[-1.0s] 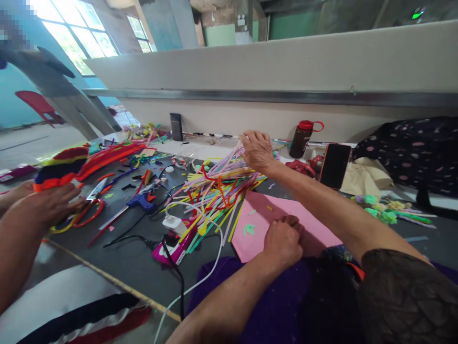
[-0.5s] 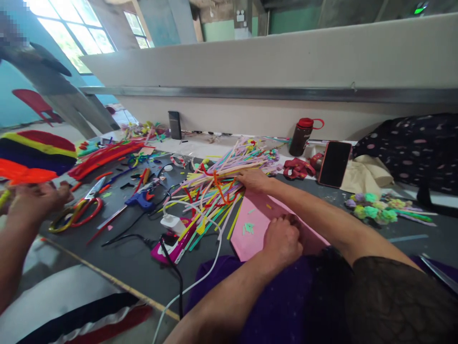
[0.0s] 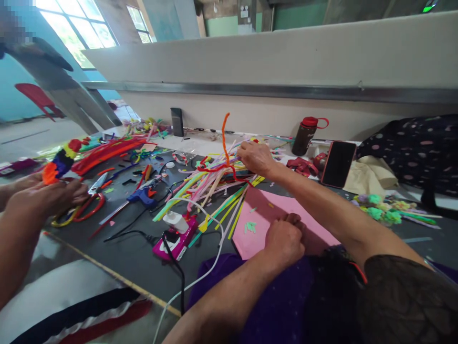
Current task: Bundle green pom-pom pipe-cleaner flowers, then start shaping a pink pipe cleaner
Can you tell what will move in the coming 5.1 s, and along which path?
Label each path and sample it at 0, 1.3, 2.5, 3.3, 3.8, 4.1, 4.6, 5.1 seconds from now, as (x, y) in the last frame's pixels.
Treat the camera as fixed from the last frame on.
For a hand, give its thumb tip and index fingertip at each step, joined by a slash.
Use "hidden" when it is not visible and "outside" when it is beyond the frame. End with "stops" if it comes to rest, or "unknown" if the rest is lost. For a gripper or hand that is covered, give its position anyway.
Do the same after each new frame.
pale pink pipe cleaner: hidden hidden hidden (223, 162) (262, 187) (305, 204) (358, 192) (341, 211)
pair of pale pink pipe cleaners: hidden hidden hidden hidden hidden hidden (356, 189) (338, 206)
mint green and pale pipe cleaners: hidden hidden hidden (196, 191) (255, 189) (295, 201) (354, 180) (353, 201)
pile of pastel pipe cleaners: (215, 182) (217, 184) (214, 180) (221, 175) (232, 180) stops
left hand: (307, 238)/(304, 231) (307, 240)/(304, 229) (303, 235)/(302, 227) (297, 214)/(299, 206) unknown
right hand: (242, 157)/(242, 157) (247, 173)/(245, 168) (244, 175)/(241, 174) (250, 145)/(246, 147) (296, 191)/(293, 191) (350, 228)/(350, 231) (383, 240)/(371, 244) (377, 257)/(356, 262)

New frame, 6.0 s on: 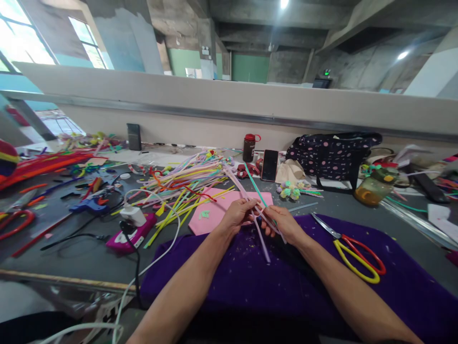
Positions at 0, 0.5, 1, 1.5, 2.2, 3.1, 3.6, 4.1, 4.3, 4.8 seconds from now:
pale pink pipe cleaner: (252, 210) (251, 210) (251, 211) (245, 205) (239, 213) (253, 198) (243, 202) (238, 217) (243, 223) (249, 241)
pair of pale pink pipe cleaners: (248, 203) (248, 202) (248, 204) (243, 203) (236, 211) (249, 196) (240, 200) (236, 215) (241, 223) (246, 243)
mint green and pale pipe cleaners: (260, 196) (261, 191) (262, 194) (252, 205) (258, 186) (185, 197) (182, 200) (179, 187) (179, 187) hidden
left hand: (258, 202)/(260, 203) (254, 199)/(258, 199) (253, 200)/(255, 198) (245, 195)/(246, 194) (246, 195)/(248, 196) (255, 207)/(266, 214) (247, 199)/(257, 205) (245, 198)/(254, 200) (253, 205)/(262, 208) (263, 212)/(269, 218)
right hand: (265, 209)/(263, 218) (268, 208)/(264, 215) (268, 209)/(265, 218) (265, 215)/(267, 227) (279, 201)/(277, 210) (214, 192)/(216, 195) (210, 192)/(208, 187) (241, 195)/(239, 196) (264, 182)/(258, 187) (264, 197)/(260, 200)

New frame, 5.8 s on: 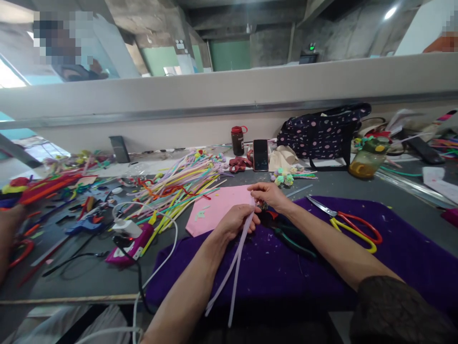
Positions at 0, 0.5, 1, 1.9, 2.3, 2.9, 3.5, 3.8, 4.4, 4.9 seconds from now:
pale pink pipe cleaner: (239, 250) (241, 250) (254, 247) (240, 240) (250, 243) (231, 252) (232, 233) (225, 228) (237, 202) (240, 202)
pair of pale pink pipe cleaners: (235, 254) (236, 255) (243, 249) (250, 179) (251, 180) (243, 181) stops
left hand: (255, 208)/(260, 212) (256, 206)/(260, 212) (255, 207)/(256, 215) (237, 195)/(239, 196) (238, 196)/(241, 196) (249, 204)/(255, 205) (249, 203)/(249, 206) (243, 199)/(242, 200) stops
right hand: (252, 194)/(248, 190) (251, 194)/(251, 197) (252, 192)/(251, 195) (282, 163)/(283, 167) (277, 175)/(277, 175) (255, 196)/(247, 196) (255, 199)/(252, 200) (253, 196)/(251, 199) (248, 199)/(243, 204) (248, 201)/(241, 201)

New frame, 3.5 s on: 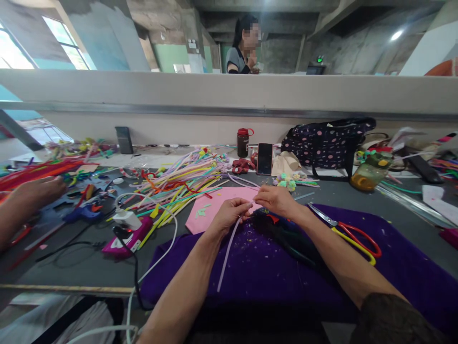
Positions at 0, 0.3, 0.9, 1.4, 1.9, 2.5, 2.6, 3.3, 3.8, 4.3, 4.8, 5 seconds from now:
pale pink pipe cleaner: (233, 234) (227, 228) (241, 203) (243, 203) (236, 197) (242, 204) (242, 204) (243, 211) (244, 210) (247, 207) (250, 207) (250, 207)
left hand: (253, 205)/(252, 208) (247, 200)/(245, 202) (249, 202)/(247, 207) (247, 202)/(246, 205) (244, 197)/(239, 201) (250, 201)/(247, 205) (249, 200)/(246, 205) (251, 206)/(250, 210) (252, 207)/(248, 208) (254, 202)/(254, 205) (255, 203)/(259, 201) (255, 204)/(261, 202)
right hand: (258, 202)/(255, 203) (257, 199)/(254, 201) (252, 201)/(247, 205) (252, 203)/(244, 202) (254, 201)/(252, 198) (255, 194)/(254, 196) (253, 198)/(251, 200) (254, 203)/(246, 200) (253, 200)/(252, 203) (260, 186)/(260, 191) (263, 185)/(263, 189) (265, 182)/(265, 187)

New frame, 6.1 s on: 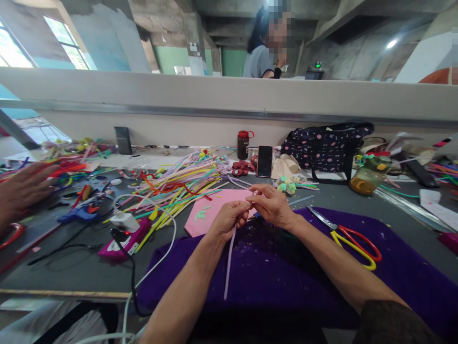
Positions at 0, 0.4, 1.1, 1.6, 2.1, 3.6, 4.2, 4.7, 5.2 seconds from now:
pale pink pipe cleaner: (233, 239) (228, 243) (229, 241) (229, 243) (229, 243) (229, 242) (229, 241) (229, 241) (230, 252)
right hand: (256, 205)/(247, 202) (255, 204)/(254, 207) (257, 206)/(254, 208) (256, 206)/(254, 208) (255, 205)/(253, 207) (253, 209)/(255, 211) stops

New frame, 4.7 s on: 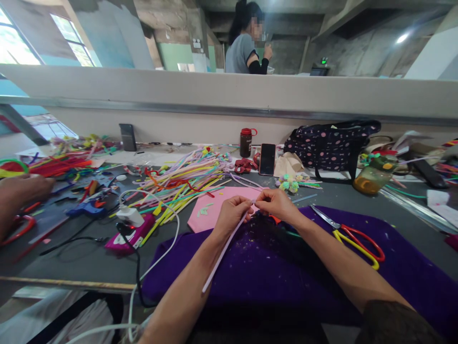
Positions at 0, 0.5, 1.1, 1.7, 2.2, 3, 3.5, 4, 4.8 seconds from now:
pale pink pipe cleaner: (230, 237) (232, 248) (230, 247) (231, 234) (231, 235) (235, 233) (235, 235) stops
left hand: (253, 202)/(251, 205) (254, 207)/(255, 210) (252, 205)/(253, 208) (255, 204)/(255, 207) (253, 202)/(253, 205) (255, 203)/(252, 205) (255, 201)/(254, 204) (256, 203)/(256, 207) (259, 212)/(261, 214)
right hand: (258, 204)/(258, 207) (260, 205)/(259, 209) (256, 205)/(256, 206) (260, 194)/(255, 190) (259, 201)/(257, 204) (259, 205)/(258, 209) (258, 201)/(255, 201) (258, 201)/(258, 202) (259, 204)/(257, 206)

